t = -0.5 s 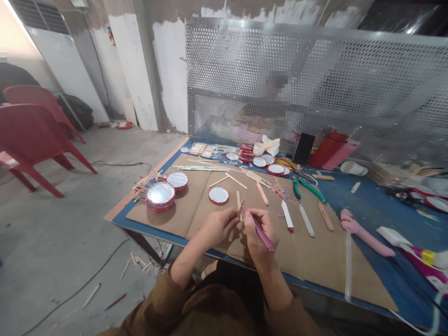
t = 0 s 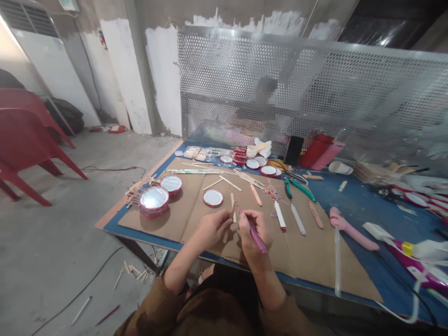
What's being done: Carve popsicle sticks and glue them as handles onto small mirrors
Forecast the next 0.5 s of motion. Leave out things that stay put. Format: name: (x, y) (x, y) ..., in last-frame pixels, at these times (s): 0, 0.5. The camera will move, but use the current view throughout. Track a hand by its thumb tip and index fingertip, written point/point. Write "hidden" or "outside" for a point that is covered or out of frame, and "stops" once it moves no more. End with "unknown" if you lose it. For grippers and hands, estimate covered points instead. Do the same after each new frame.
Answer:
purple craft knife: (255, 237) (259, 215)
wooden popsicle stick: (230, 222) (221, 220)
right hand: (242, 216)/(241, 214) (279, 195)/(269, 187)

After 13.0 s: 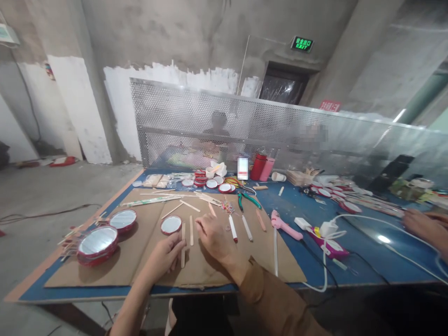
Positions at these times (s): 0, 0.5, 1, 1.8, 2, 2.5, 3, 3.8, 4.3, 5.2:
purple craft knife: (217, 232) (217, 232) (217, 232) (217, 232) (217, 232) (217, 232) (217, 232) (207, 229) (205, 235) (199, 250)
right hand: (198, 224)/(195, 228) (202, 223)/(200, 228) (204, 222)/(202, 227) (208, 216)/(211, 224) (207, 216)/(212, 225) (200, 229)/(200, 233) (215, 210)/(216, 214) (212, 221)/(212, 218) (208, 225)/(208, 226) (192, 242)/(189, 238)

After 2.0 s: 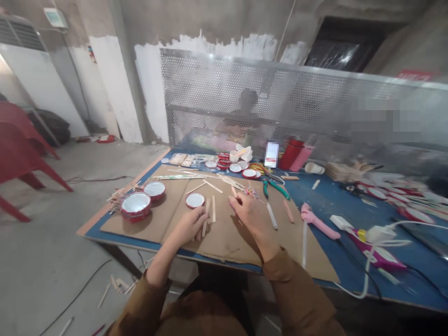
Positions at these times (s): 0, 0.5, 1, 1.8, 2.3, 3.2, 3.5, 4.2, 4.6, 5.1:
purple craft knife: (238, 213) (238, 213) (238, 213) (229, 210) (227, 214) (223, 227) stops
right hand: (231, 197)/(234, 206) (221, 208)/(221, 212) (239, 192)/(239, 197) (234, 203)/(234, 200) (230, 206)/(230, 207) (215, 218)/(213, 214) stops

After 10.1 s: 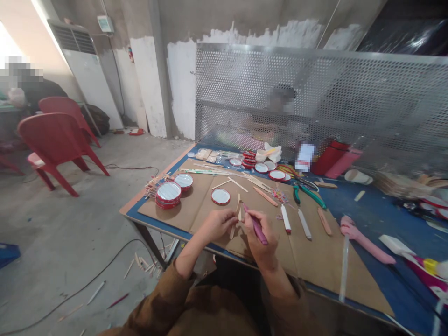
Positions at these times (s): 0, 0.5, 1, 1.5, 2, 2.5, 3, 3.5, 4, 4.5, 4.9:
purple craft knife: (257, 230) (254, 230) (257, 230) (255, 231) (254, 231) (255, 230) (261, 226) (258, 215) (258, 222) stops
right hand: (247, 218)/(246, 213) (245, 220)/(244, 215) (248, 218)/(246, 213) (245, 219)/(244, 215) (245, 218)/(244, 215) (245, 219)/(245, 215) (253, 217)/(249, 211) (251, 206)/(250, 200) (248, 212)/(244, 209) stops

